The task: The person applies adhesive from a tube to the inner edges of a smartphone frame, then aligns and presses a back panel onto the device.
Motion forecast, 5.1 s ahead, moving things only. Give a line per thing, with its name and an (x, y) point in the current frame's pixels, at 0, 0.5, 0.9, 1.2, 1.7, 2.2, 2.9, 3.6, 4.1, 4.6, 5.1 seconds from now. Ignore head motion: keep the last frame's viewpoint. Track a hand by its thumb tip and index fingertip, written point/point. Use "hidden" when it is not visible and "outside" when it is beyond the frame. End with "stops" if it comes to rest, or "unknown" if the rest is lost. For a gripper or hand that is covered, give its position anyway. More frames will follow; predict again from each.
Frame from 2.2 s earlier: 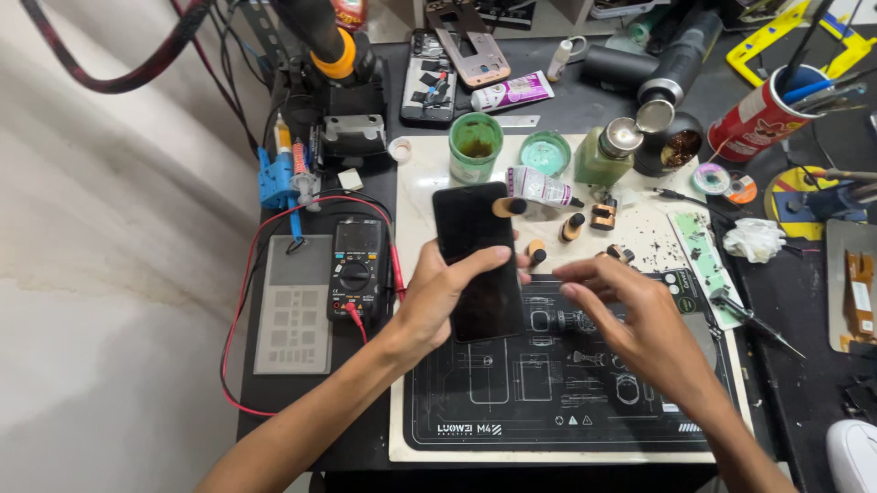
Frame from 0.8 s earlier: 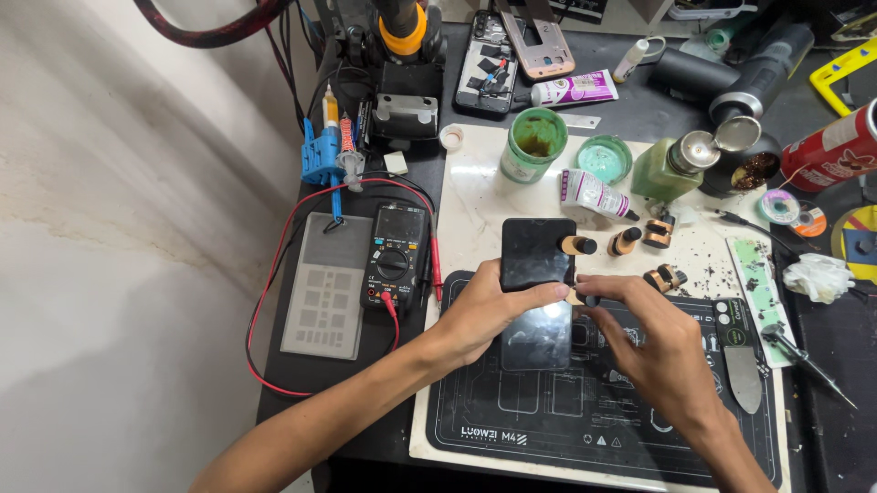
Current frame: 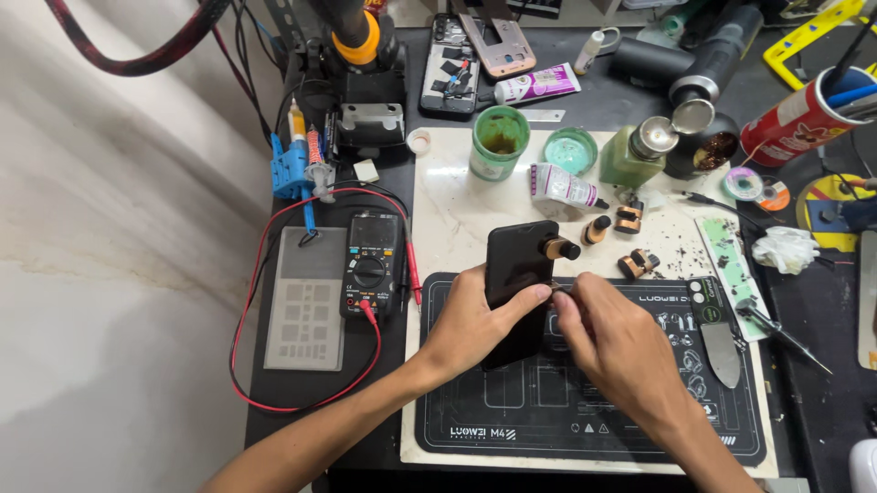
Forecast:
black smartphone: (518, 290) (517, 293) (517, 295) (535, 317) (570, 316) (559, 309) (570, 282) stops
copper screw clamp with black knob: (559, 290) (559, 289) (557, 287) (579, 312) hidden hidden (609, 275) stops
opened phone chassis with black tape patches: (451, 66) (451, 66) (451, 66) (451, 66) (451, 66) (451, 66) (449, 3) outside outside (528, 5) (544, 23)
rose gold phone housing: (496, 38) (496, 38) (496, 38) (496, 38) (496, 38) (496, 38) (490, 7) outside (540, 16) (570, 17) (583, 16)
left hand: (543, 290)/(538, 282) (541, 291)/(537, 290) (543, 293)/(542, 296) (540, 283)/(556, 275) (562, 326)/(565, 316) (504, 156)/(503, 171) (472, 33)/(453, 12) (478, 50)/outside (498, 19)/outside outside outside
right hand: (558, 301)/(579, 307) (558, 297)/(580, 312) (557, 296)/(573, 318) (539, 308)/(568, 301) (543, 346)/(587, 285) (532, 340)/(597, 288) (491, 34)/outside (473, 22)/outside (517, 16)/outside outside outside

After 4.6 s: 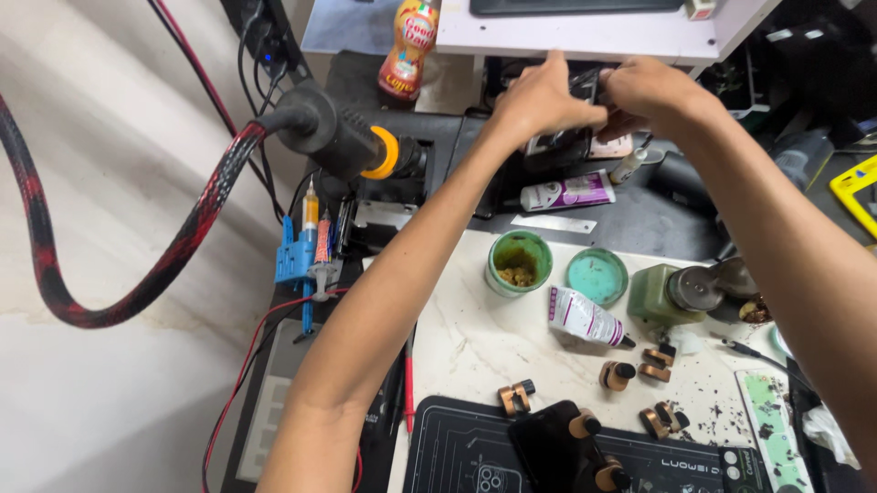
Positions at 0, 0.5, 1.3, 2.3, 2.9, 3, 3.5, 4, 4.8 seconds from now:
black smartphone: (567, 457) (567, 457) (567, 457) outside (551, 489) (550, 491) outside stops
copper screw clamp with black knob: (611, 478) (611, 478) (611, 478) hidden (636, 462) (634, 457) outside stops
opened phone chassis with black tape patches: (569, 123) (585, 133) (565, 167) stops
left hand: (605, 123)/(558, 55) (566, 101)/(541, 64) (545, 127)/(508, 56) (442, 439)/(513, 401) outside outside outside outside outside
right hand: (606, 80)/(598, 103) (605, 84)/(603, 89) (569, 101)/(591, 76) outside/(579, 470) outside/(556, 463) outside/(575, 442) outside outside outside

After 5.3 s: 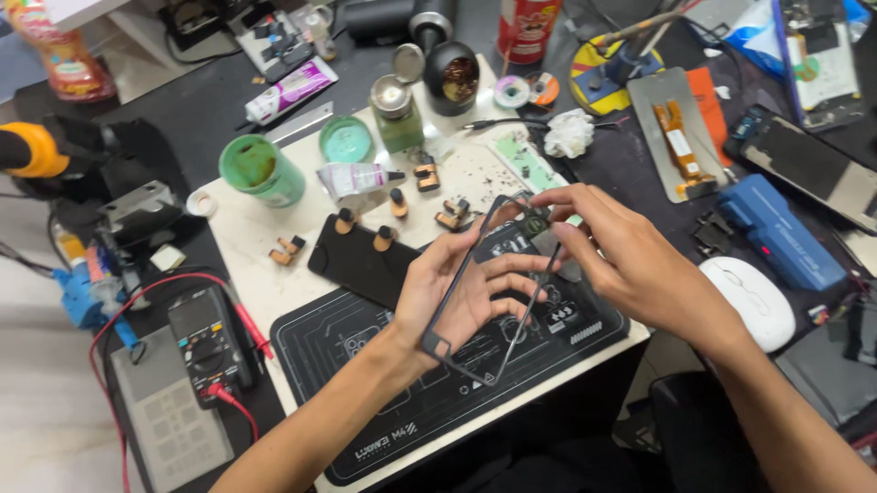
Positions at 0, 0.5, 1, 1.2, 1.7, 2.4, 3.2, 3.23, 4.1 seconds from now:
hollow black phone frame: (493, 290) (459, 277) (467, 292) (474, 302) (481, 278) (508, 312) (464, 308) (461, 310) (483, 308)
left hand: (471, 228)/(524, 206) (443, 219)/(501, 190) (447, 220)/(510, 211) (444, 214)/(518, 203) (480, 259)/(488, 185) (498, 261)/(510, 205) (443, 239)/(476, 231) (440, 241)/(469, 227) (477, 285)/(440, 221)
right hand: (558, 229)/(534, 200) (538, 273)/(519, 222) (541, 265)/(530, 221) (546, 264)/(524, 216) (542, 280)/(512, 245) (541, 313)/(504, 286) (470, 244)/(457, 234) (451, 241)/(439, 229) (350, 209)/(336, 155)

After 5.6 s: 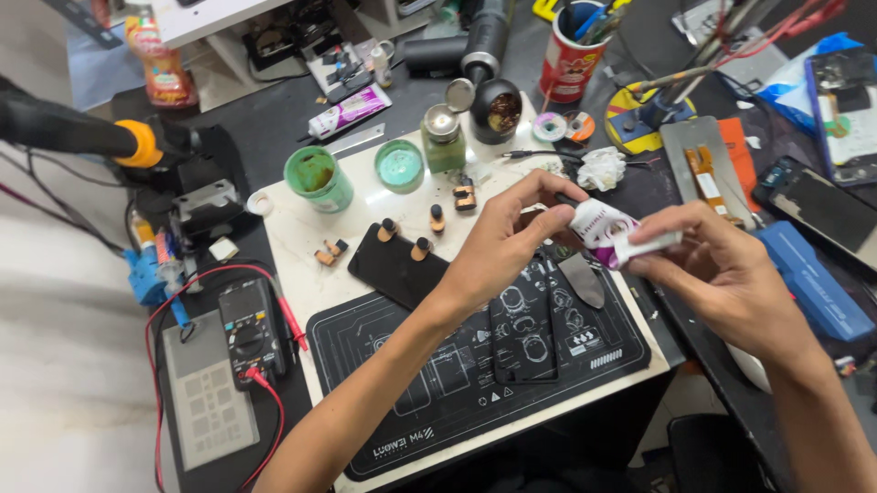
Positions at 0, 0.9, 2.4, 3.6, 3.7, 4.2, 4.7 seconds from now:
hollow black phone frame: (522, 322) (522, 322) (522, 322) (533, 317) (538, 318) (561, 349) (579, 338)
crumpled white and purple glue tube: (612, 233) (606, 256) (666, 218) (690, 197) (699, 193) (697, 208) (635, 244)
small black glue cap: (565, 201) (568, 245) (499, 199) (501, 210) stops
left hand: (569, 210)/(583, 201) (563, 253)/(564, 238) (506, 205)/(488, 197) (571, 269)/(557, 259) (594, 281)/(579, 266) (581, 297)/(601, 277) (551, 263)/(580, 229)
right hand: (640, 270)/(639, 234) (615, 261)/(587, 251) (702, 229)/(686, 187) (696, 220)/(696, 174) (704, 215)/(702, 173) (693, 226)/(689, 176) (637, 252)/(612, 223)

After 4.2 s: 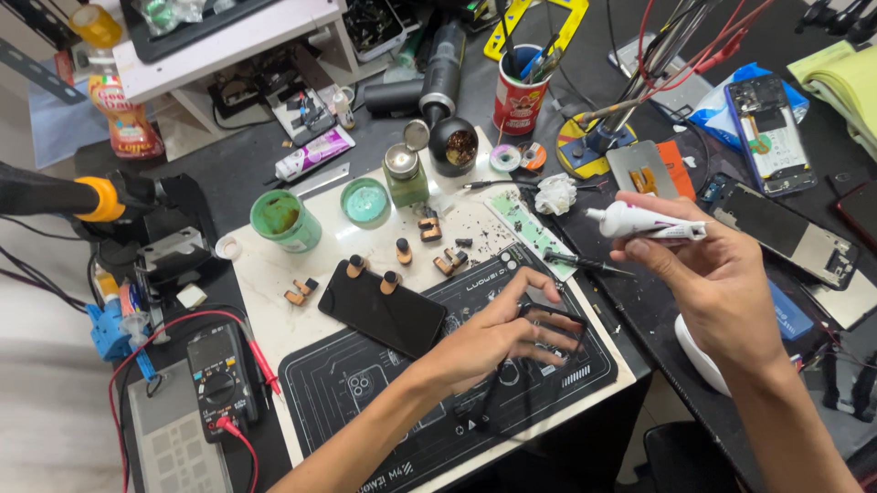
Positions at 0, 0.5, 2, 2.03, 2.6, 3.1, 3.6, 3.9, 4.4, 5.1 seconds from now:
hollow black phone frame: (528, 370) (544, 358) (516, 417) (516, 417) (517, 417) (513, 417) (512, 415) (511, 413) (508, 412) (501, 409)
crumpled white and purple glue tube: (644, 223) (586, 260) (563, 317) (563, 317) (565, 316) (565, 315) (567, 314) stops
left hand: (541, 318)/(558, 297) (509, 288)/(535, 252) (497, 278)/(574, 333) (497, 278)/(575, 332) (501, 277)/(575, 343) (498, 278)/(568, 340) (500, 277)/(570, 342) (499, 276)/(573, 340) (497, 273)/(573, 333) (491, 267)/(568, 330)
right hand: (632, 246)/(625, 200) (585, 274)/(561, 247) (565, 335)/(546, 290) (566, 335)/(546, 289) (573, 332)/(549, 289) (577, 334)/(549, 286) (573, 331)/(552, 286) (574, 329)/(553, 285) stops

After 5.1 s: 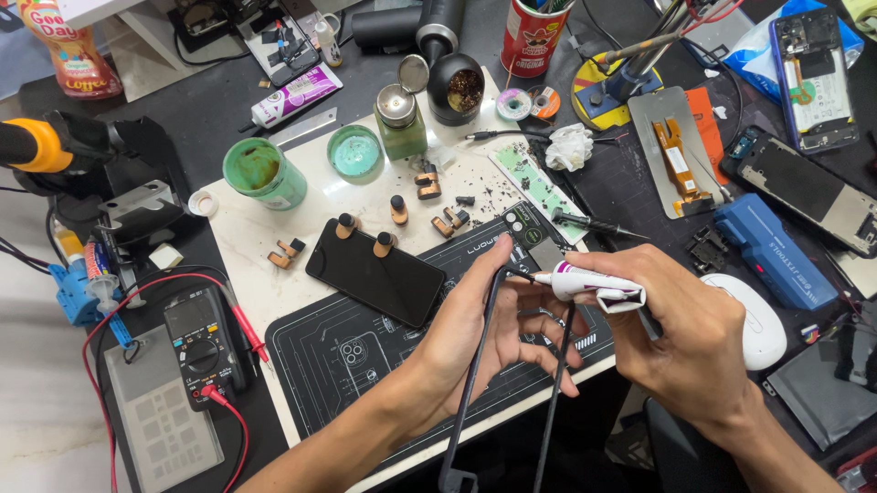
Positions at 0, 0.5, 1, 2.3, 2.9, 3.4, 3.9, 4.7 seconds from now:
hollow black phone frame: (508, 385) (507, 384) (506, 384) (499, 381) (494, 379) stops
left hand: (502, 235)/(584, 304) (498, 235)/(585, 305) (497, 234)/(582, 305) (488, 230)/(581, 294) (480, 221)/(576, 277) (474, 219)/(574, 271) stops
right hand: (598, 301)/(580, 256) (597, 299)/(582, 254) (598, 299)/(581, 255) (605, 294)/(588, 251) (615, 292)/(591, 248) (611, 291)/(589, 249) stops

